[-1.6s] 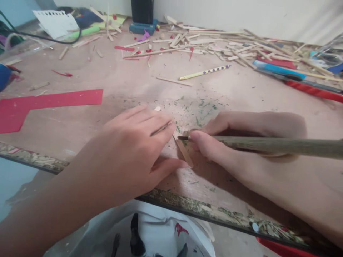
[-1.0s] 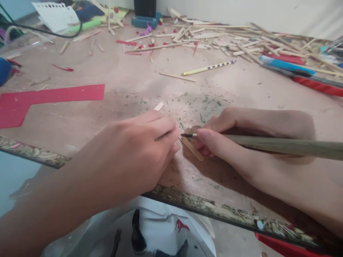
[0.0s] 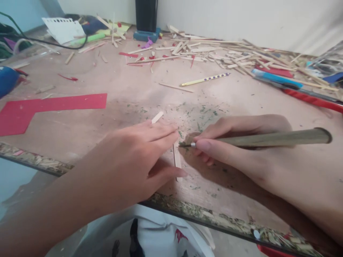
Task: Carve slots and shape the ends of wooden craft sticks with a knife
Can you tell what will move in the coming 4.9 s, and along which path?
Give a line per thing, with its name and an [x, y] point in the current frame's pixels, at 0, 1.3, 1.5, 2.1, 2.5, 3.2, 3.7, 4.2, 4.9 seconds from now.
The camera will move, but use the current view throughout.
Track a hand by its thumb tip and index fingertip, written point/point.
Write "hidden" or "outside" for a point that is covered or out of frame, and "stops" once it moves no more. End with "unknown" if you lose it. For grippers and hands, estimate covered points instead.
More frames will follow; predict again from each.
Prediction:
wooden-handled carving knife: hidden [251, 147] [253, 147] [250, 138] [248, 139] [254, 151] [253, 149] [252, 145] [247, 136]
flat wooden craft stick: [177, 157] [178, 157] [182, 157] [182, 157] [182, 161] [182, 160] [182, 160] [180, 159] [171, 149]
left hand: [184, 163]/[180, 134] [184, 163]/[182, 136] [186, 158]/[182, 138] [194, 173]/[180, 137] [193, 172]/[184, 134] [194, 171]/[179, 142] [196, 169]/[179, 143] [185, 166]/[180, 137] [157, 145]/[162, 148]

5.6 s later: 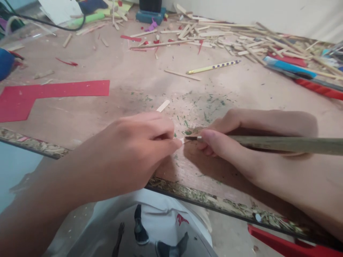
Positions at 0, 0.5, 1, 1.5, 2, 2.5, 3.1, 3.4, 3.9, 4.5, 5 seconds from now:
wooden-handled carving knife: [265, 143] [263, 149] [261, 137] [262, 145] [258, 138] [257, 137] [255, 137] [262, 139] [267, 138] [268, 140] [273, 140]
left hand: [168, 145]/[166, 161] [171, 146]/[170, 156] [160, 142]/[162, 160] [160, 139]/[164, 158] [163, 139]/[165, 158] [162, 138]/[165, 157] [162, 139]/[162, 159] [168, 141]/[167, 156] [169, 141]/[164, 158] [167, 139]/[165, 156] [176, 149]/[173, 162]
right hand: [203, 130]/[201, 146] [201, 132]/[204, 147] [196, 136]/[200, 139] [200, 133]/[203, 145] [199, 128]/[201, 137] [200, 130]/[208, 145] [198, 131]/[203, 141] [198, 135]/[201, 143] [200, 133]/[203, 142] [201, 135]/[206, 145] [200, 132]/[203, 143]

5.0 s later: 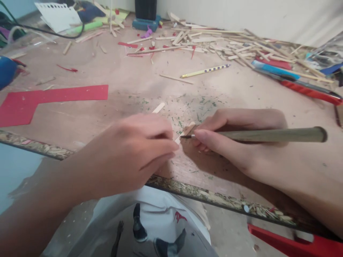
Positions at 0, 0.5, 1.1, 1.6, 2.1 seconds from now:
wooden-handled carving knife: [254, 136] [254, 135] [256, 150] [258, 156] [285, 130]
left hand: [170, 147]/[169, 160] [178, 149]/[187, 126] [179, 151]/[188, 125] [176, 149]/[186, 126] [177, 143]/[184, 116]
right hand: [193, 131]/[196, 141] [195, 130]/[200, 142] [193, 135]/[202, 150] [194, 138]/[207, 155] [209, 123]/[224, 143]

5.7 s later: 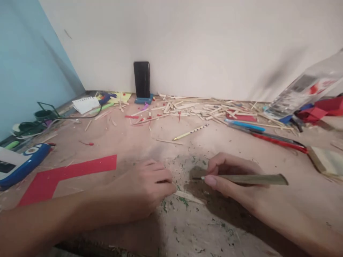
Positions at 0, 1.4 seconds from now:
wooden-handled carving knife: [241, 179] [218, 184]
flat wooden craft stick: [189, 196] [181, 194]
right hand: [200, 173]/[211, 179] [194, 190]/[196, 189]

